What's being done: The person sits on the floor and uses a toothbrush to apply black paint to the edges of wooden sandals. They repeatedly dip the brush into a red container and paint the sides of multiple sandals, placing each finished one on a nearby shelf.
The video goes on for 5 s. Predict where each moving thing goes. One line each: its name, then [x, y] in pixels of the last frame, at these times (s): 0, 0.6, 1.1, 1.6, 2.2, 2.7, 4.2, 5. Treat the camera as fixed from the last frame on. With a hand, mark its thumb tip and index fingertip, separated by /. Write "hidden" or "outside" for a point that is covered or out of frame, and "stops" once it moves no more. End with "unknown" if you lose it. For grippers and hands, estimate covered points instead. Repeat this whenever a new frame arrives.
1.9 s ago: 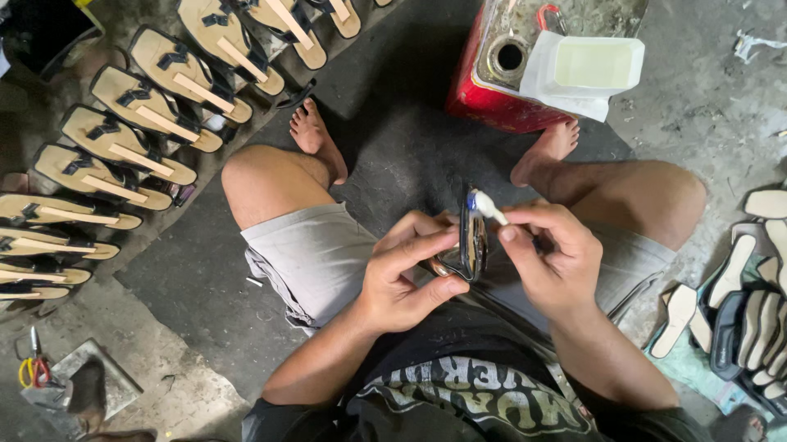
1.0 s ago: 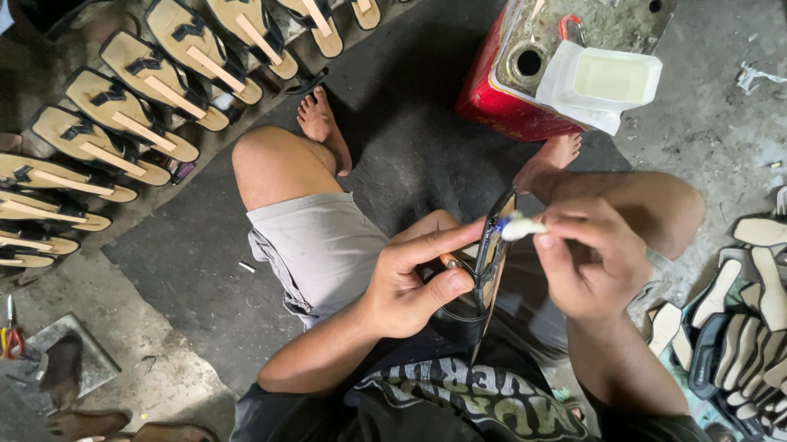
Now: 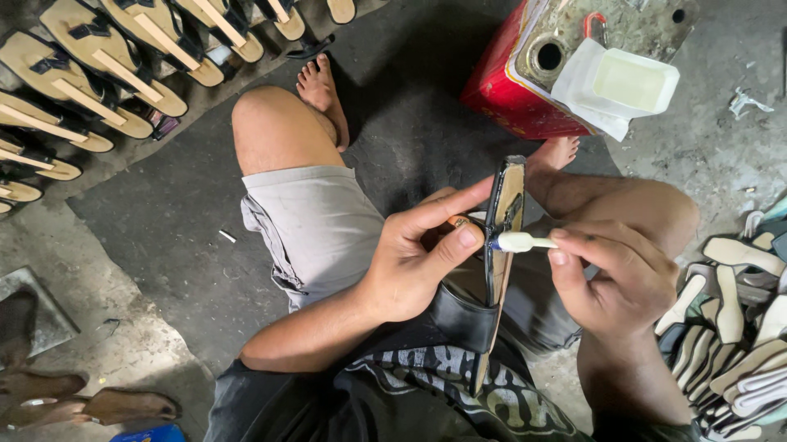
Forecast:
white and blue toothbrush: [550, 243] [540, 264] [576, 271] [562, 227] [670, 106] [651, 148] [542, 221] [517, 257]
black sandal with tan sole and wide strap: [496, 268] [496, 267] [464, 187] [476, 128] [447, 166] [459, 177] [509, 171] [467, 152]
left hand: [477, 236]/[492, 185] [462, 223]/[478, 174] [392, 159]/[413, 117] [415, 199]/[486, 158] [420, 170]/[460, 184] [432, 181]/[469, 198] [475, 202]/[504, 175] [438, 190]/[457, 155]
right hand: [558, 236]/[570, 237] [547, 257]/[556, 253] [535, 283]/[528, 248] [501, 242]/[502, 214] [679, 119]/[676, 110] [655, 154]/[652, 143] [542, 218]/[550, 216] [521, 248]/[529, 247]

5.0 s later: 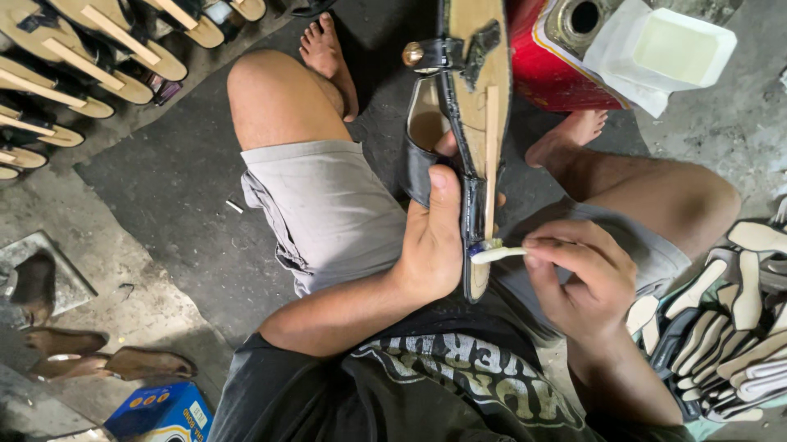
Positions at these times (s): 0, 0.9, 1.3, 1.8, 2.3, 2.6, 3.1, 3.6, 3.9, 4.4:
white and blue toothbrush: [524, 252] [515, 244] [520, 243] [509, 297] [636, 220] [693, 85] [694, 71] [549, 223] [535, 219] [536, 242]
black sandal with tan sole and wide strap: [473, 135] [446, 132] [448, 135] [468, 129] [528, 158] [493, 173] [484, 162] [498, 146] [502, 148] [510, 160]
left hand: [439, 178]/[462, 137] [420, 178]/[431, 128] [420, 172]/[436, 121] [426, 138]/[498, 146] [518, 193]/[527, 130] [501, 203]/[471, 121] [479, 193]/[460, 145] [482, 192]/[474, 195] [487, 208]/[479, 210] [491, 199]/[498, 188]
right hand: [529, 241]/[537, 242] [524, 245]/[526, 238] [523, 242]/[530, 237] [497, 251]/[525, 248] [584, 199]/[606, 200] [693, 102]/[705, 86] [699, 86]/[702, 71] [554, 238]/[554, 217] [534, 230]/[539, 212] [533, 246]/[544, 236]

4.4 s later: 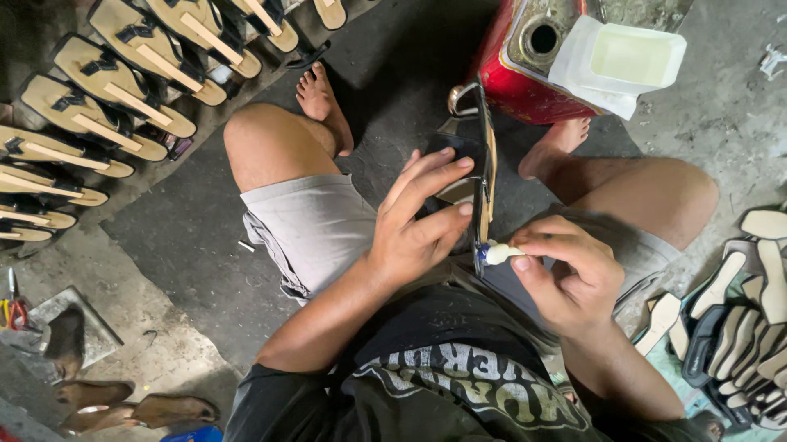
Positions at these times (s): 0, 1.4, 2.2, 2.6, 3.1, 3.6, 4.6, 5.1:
white and blue toothbrush: [516, 252] [556, 212] [539, 243] [568, 166] [522, 245] [540, 228] [623, 123] [613, 111]
black sandal with tan sole and wide strap: [480, 178] [489, 251] [474, 250] [500, 261] [568, 168] [593, 163] hidden hidden
left hand: [471, 215]/[469, 205] [484, 265]/[485, 173] [478, 246]/[478, 159] [473, 239]/[487, 161] [480, 228]/[428, 136] [500, 251]/[466, 167] unknown
right hand: [515, 255]/[522, 245] [555, 211]/[566, 204] [541, 233]/[550, 228] [561, 190]/[569, 181] [571, 185]/[530, 170] [593, 174]/[577, 139] [570, 133]/[591, 131] [559, 124]/[583, 126]

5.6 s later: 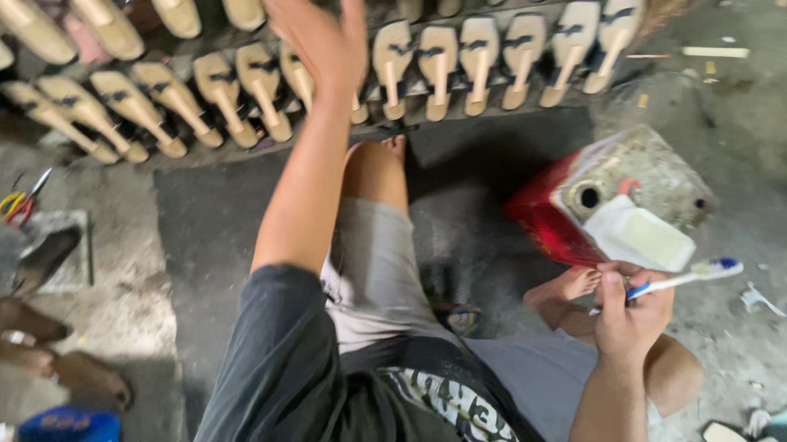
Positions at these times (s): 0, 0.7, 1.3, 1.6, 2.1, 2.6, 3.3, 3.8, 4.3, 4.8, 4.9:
white and blue toothbrush: [674, 281] [673, 304] [604, 300] [582, 320] [560, 325] [654, 263] [637, 288] [562, 321] [564, 348] stops
black sandal with tan sole and gold ornament: hidden outside [601, 225] [556, 266] [506, 265] [482, 339] [509, 259] [537, 284] [541, 294] [549, 294] [550, 292]
right hand: [611, 271]/[631, 279] [633, 286]/[633, 297] [564, 326]/[570, 304] [529, 358]/[552, 338] [504, 350]/[542, 337] [655, 281]/[659, 269] [641, 301]/[642, 285] [566, 336]/[572, 318] [570, 347]/[583, 338] [562, 355]/[576, 345] [562, 358]/[574, 349]

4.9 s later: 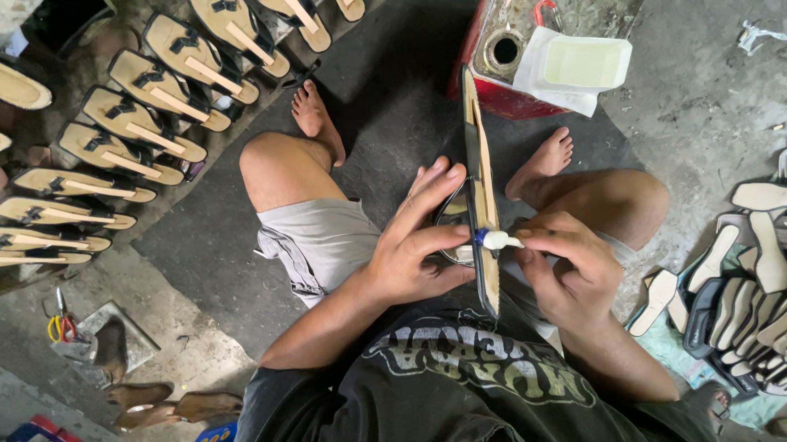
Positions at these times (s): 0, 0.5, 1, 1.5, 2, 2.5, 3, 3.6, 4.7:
white and blue toothbrush: [518, 243] [521, 255] [520, 255] [519, 221] [544, 200] [539, 215] [543, 229] [527, 241] [529, 215]
black sandal with tan sole and gold ornament: [477, 196] [475, 198] [483, 224] [478, 220] [490, 241] [480, 254] [470, 251] [470, 239] [442, 138]
left hand: [477, 268]/[464, 229] [482, 259]/[459, 197] [482, 281]/[466, 197] [481, 280]/[469, 188] [473, 264]/[491, 184] [457, 239]/[487, 171] [438, 227]/[478, 160] [428, 202]/[474, 146] [410, 186]/[467, 148]
right hand: [523, 246]/[525, 236] [524, 254]/[526, 247] [519, 254]/[527, 246] [521, 226]/[531, 215] [541, 203]/[557, 199] [536, 211]/[552, 205] [551, 220]/[558, 215] [536, 229]/[543, 228] [488, 232]/[489, 208]

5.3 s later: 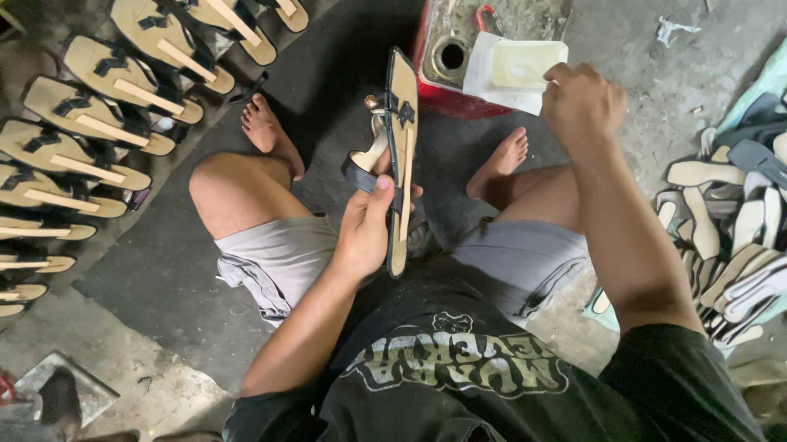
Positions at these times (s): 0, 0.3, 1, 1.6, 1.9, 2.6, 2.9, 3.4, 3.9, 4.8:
white and blue toothbrush: [546, 81] [561, 111] [495, 179] [485, 207] [474, 222] [475, 246] [468, 228] [468, 240] [520, 251] [538, 77]
black sandal with tan sole and gold ornament: [396, 160] [400, 164] [451, 192] [429, 169] [417, 149] [398, 144] [382, 143] [379, 138] [440, 149] [401, 172]
left hand: [384, 178]/[396, 148] [381, 190]/[413, 180] [416, 224]/[462, 222] [402, 225]/[430, 154] [400, 212]/[416, 149] [385, 207]/[391, 138] [384, 215]/[376, 145] [373, 194]/[375, 130] [427, 189]/[428, 149] [413, 202]/[373, 147]
right hand: [555, 84]/[552, 75] [571, 116]/[570, 105] [497, 177]/[508, 174] [484, 207]/[492, 203] [476, 222]/[483, 215] [478, 239]/[482, 232] [475, 232]/[477, 223] [473, 239]/[477, 231] [475, 209]/[504, 206] [549, 87]/[543, 78]

